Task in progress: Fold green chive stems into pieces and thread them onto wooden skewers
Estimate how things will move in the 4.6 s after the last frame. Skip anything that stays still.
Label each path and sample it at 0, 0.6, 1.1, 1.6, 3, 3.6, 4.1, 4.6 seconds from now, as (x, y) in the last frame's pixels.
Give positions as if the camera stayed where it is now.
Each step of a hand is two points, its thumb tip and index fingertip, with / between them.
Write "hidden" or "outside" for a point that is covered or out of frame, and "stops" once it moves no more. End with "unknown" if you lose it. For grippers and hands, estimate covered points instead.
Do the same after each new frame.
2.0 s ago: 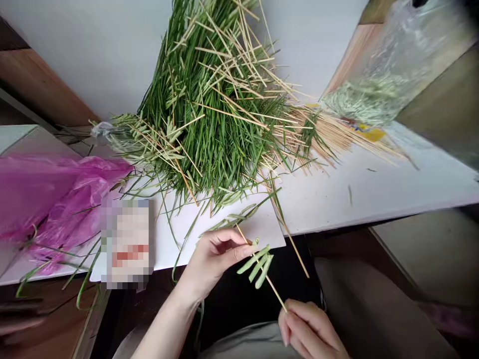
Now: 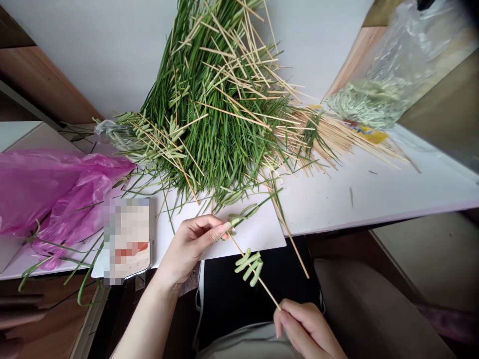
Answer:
wooden skewer with green stem pieces: hidden hidden hidden (267, 262) (273, 259) (264, 267) (260, 271) (255, 274)
short green stem piece: (224, 232) (235, 232) (246, 231) (263, 239) (267, 236) (256, 244) (251, 248) (246, 252)
short green stem piece: hidden hidden hidden hidden (216, 227) (219, 221) (226, 234) (224, 238)
left hand: (230, 226)/(229, 233) (239, 232)/(232, 239) (248, 242)/(239, 248) (231, 226)/(236, 233) (210, 236)/(209, 232) (219, 223)/(218, 225) (230, 227)/(229, 230) (233, 229)/(227, 234)

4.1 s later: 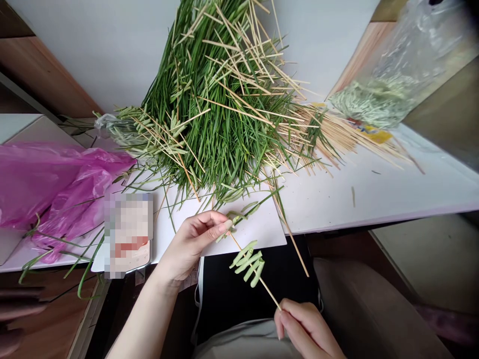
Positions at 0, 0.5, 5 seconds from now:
wooden skewer with green stem pieces: (260, 268) (255, 272) (278, 183)
left hand: (231, 224)/(229, 227) (233, 226)/(228, 231) (218, 219)/(204, 245)

